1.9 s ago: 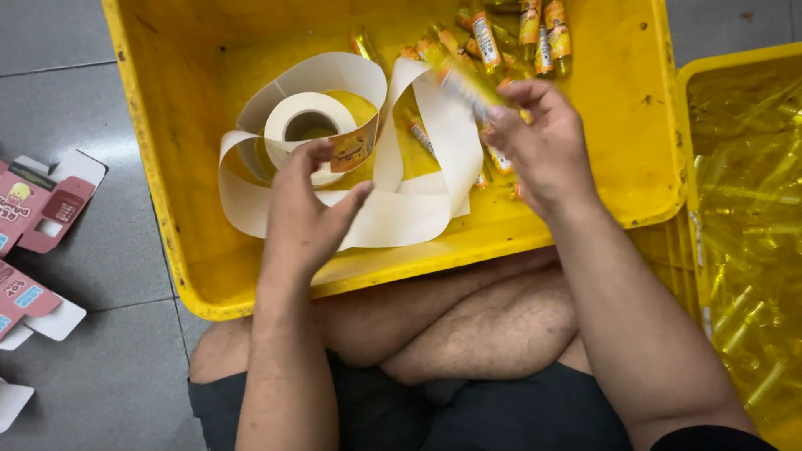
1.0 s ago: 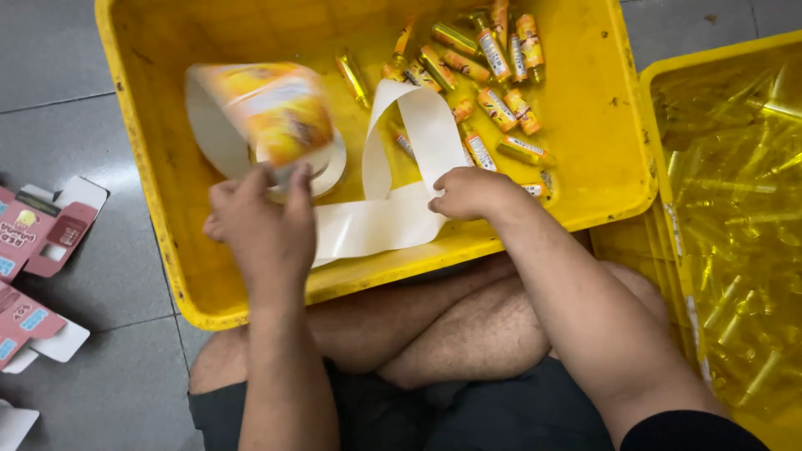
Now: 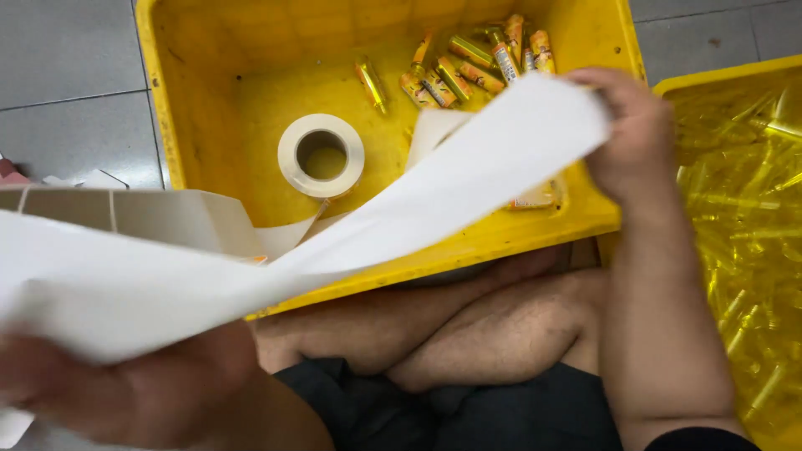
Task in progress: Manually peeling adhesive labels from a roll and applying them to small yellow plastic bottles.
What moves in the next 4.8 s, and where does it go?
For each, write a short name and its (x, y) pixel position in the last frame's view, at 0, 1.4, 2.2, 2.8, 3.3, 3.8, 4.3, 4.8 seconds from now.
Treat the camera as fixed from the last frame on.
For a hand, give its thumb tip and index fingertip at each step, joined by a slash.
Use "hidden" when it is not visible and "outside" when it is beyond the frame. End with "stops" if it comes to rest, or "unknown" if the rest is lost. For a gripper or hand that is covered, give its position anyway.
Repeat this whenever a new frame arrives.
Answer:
roll of orange labels with loose backing strip: (301, 257) (383, 158) (382, 191) (375, 199) (378, 184) (378, 170) (380, 211) (382, 187)
orange Passion label: hidden (416, 175) (421, 200) (403, 195) (441, 166) (449, 202) (467, 263) (412, 160)
left hand: (14, 376)/outside (406, 225)/(401, 234) (391, 239)/(408, 206) (399, 230)/(418, 205) (421, 217)/(429, 172) (432, 252)/(420, 184) (439, 281)/(448, 201) (414, 206)/(401, 186)
right hand: (571, 111)/(571, 81) (442, 235)/(467, 149) (426, 228)/(441, 185) (424, 205)/(407, 195) (446, 194)/(462, 129) (502, 236)/(457, 156) (506, 227)/(440, 183) (427, 215)/(437, 177)

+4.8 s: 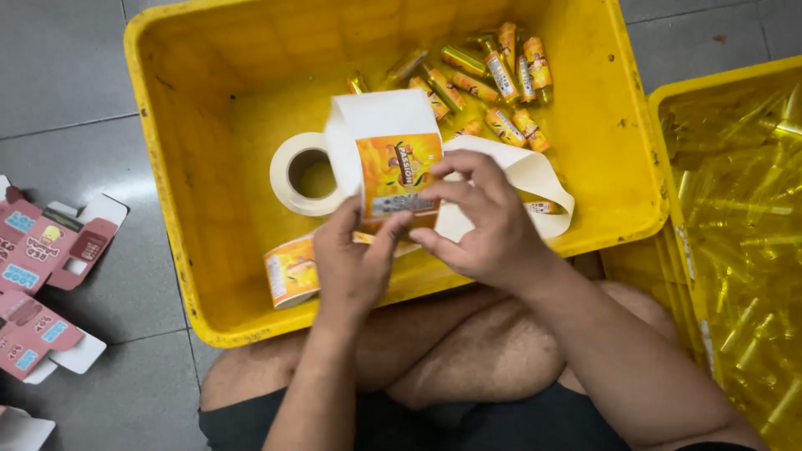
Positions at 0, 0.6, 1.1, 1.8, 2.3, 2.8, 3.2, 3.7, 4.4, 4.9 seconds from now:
roll of orange labels with loose backing strip: (376, 200) (372, 185) (371, 190) (365, 182) (372, 182) (367, 169) (339, 157) stops
orange Passion label: (400, 175) (415, 175) (407, 178) (399, 186) (458, 163) (447, 209) (384, 213) (534, 192) outside outside
orange Passion label: hidden hidden hidden hidden hidden (372, 149) (369, 111) stops
left hand: (404, 220)/(390, 201) (411, 236)/(423, 215) (406, 230)/(420, 218) (398, 223)/(417, 217) (370, 215)/(375, 199) (338, 221)/(351, 177) (354, 236)/(294, 194) (492, 230)/(454, 182) outside (723, 315)/(722, 305)
right hand: (418, 230)/(424, 192) (422, 215)/(416, 205) (411, 213)/(404, 198) (428, 209)/(414, 206) (497, 158)/(491, 150) (474, 228)/(494, 195) (434, 278)/(469, 133) (553, 210)/(541, 194) outside outside

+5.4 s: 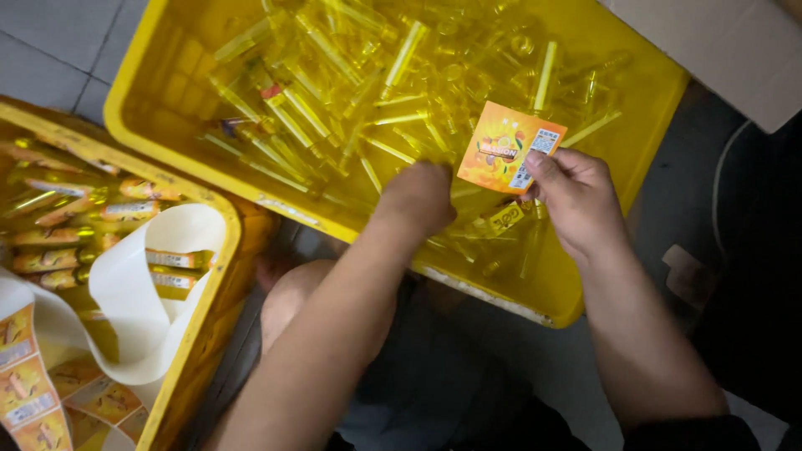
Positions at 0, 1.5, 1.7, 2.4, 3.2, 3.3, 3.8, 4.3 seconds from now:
orange Passion label: (510, 149) outside outside outside outside outside outside outside
left hand: (445, 209)/(438, 187) outside outside outside outside outside outside outside
right hand: (532, 156)/(522, 168) outside outside outside outside outside outside outside

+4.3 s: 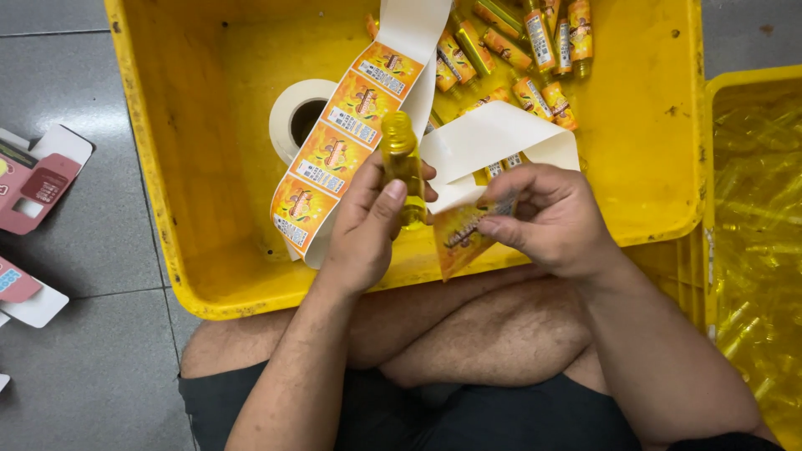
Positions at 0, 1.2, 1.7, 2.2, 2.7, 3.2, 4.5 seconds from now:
orange Passion label: (471, 233) (471, 210) (471, 211) (470, 210) (469, 210) (465, 207) (461, 208)
small yellow plastic bottle: (403, 169) (431, 173) (431, 173) (432, 175) (432, 178) (432, 180) (430, 202)
left hand: (395, 184)/(409, 143) (413, 201)/(420, 156) (413, 201)/(421, 154) (412, 202)/(425, 158) (410, 202)/(427, 156) (409, 200)/(427, 154) (417, 197)/(440, 184)
right hand: (490, 233)/(496, 204) (483, 201)/(492, 185) (481, 200)/(490, 186) (479, 201)/(488, 185) (476, 201)/(483, 189) (473, 203)/(479, 183) (461, 216)/(467, 152)

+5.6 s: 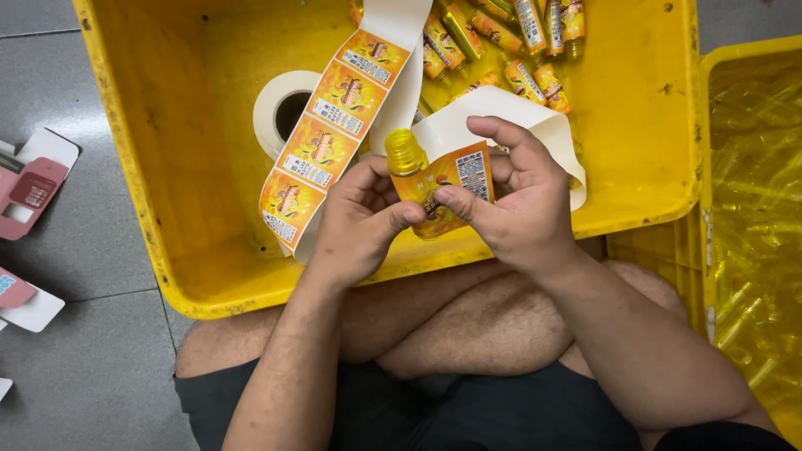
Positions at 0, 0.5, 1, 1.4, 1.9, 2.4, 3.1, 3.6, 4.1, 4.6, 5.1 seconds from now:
roll of orange labels with loose backing strip: (331, 119) (331, 119) (331, 119) (331, 119) (331, 119) (331, 119) (331, 119) (319, 112) (373, 129) (399, 156) (388, 141)
orange Passion label: (446, 189) (438, 191) (437, 195) (418, 193) hidden hidden hidden hidden hidden hidden hidden
small yellow plastic bottle: (415, 183) (421, 188) (428, 189) (417, 184) (341, 175) (337, 173) (418, 74) outside stops
orange Passion label: (371, 55) (371, 55) (371, 55) (371, 55) (371, 55) (371, 55) (371, 55) (359, 58) (400, 85) (423, 103) (423, 118)
left hand: (422, 213)/(413, 174) (419, 216)/(414, 149) (417, 213)/(435, 180) (391, 191)/(419, 149) (297, 157)/(338, 148) (264, 156)/(326, 144) (403, 188)/(371, 148) (320, 175)/(275, 129) (355, 214)/(356, 183) (401, 168)/(386, 150) (415, 182)/(414, 169)
right hand: (443, 199)/(469, 122) (443, 212)/(472, 114) (429, 226)/(459, 132) (426, 222)/(435, 162) (383, 233)/(387, 180) (375, 212)/(371, 165) (480, 123)/(493, 90) (429, 210)/(415, 184) (406, 154)/(415, 135) (414, 179)/(401, 144) (421, 162)/(421, 144)

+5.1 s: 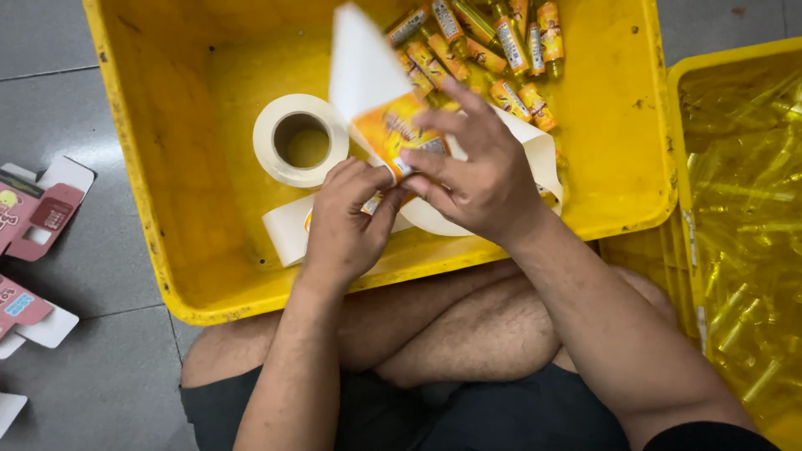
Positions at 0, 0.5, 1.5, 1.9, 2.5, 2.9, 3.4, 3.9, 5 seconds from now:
roll of orange labels with loose backing strip: (376, 157) (366, 145) (345, 140) (330, 133) stops
orange Passion label: (399, 133) (393, 159) (431, 165) (370, 169) outside outside outside outside (379, 174)
small yellow plastic bottle: hidden hidden hidden hidden hidden outside outside (530, 194) (317, 164)
left hand: (403, 193)/(401, 181) (414, 194)/(419, 186) (336, 192)/(337, 133) (348, 196)/(283, 144) (683, 277)/(700, 206) (795, 222)/(801, 199) (793, 215)/outside (505, 229)/(500, 177) (288, 166)/(286, 121)
right hand: (409, 175)/(406, 158) (410, 184)/(401, 170) (453, 191)/(468, 162) (439, 214)/(479, 89) (734, 259)/(737, 245) outside outside (692, 266)/(697, 249) (422, 172)/(412, 153)

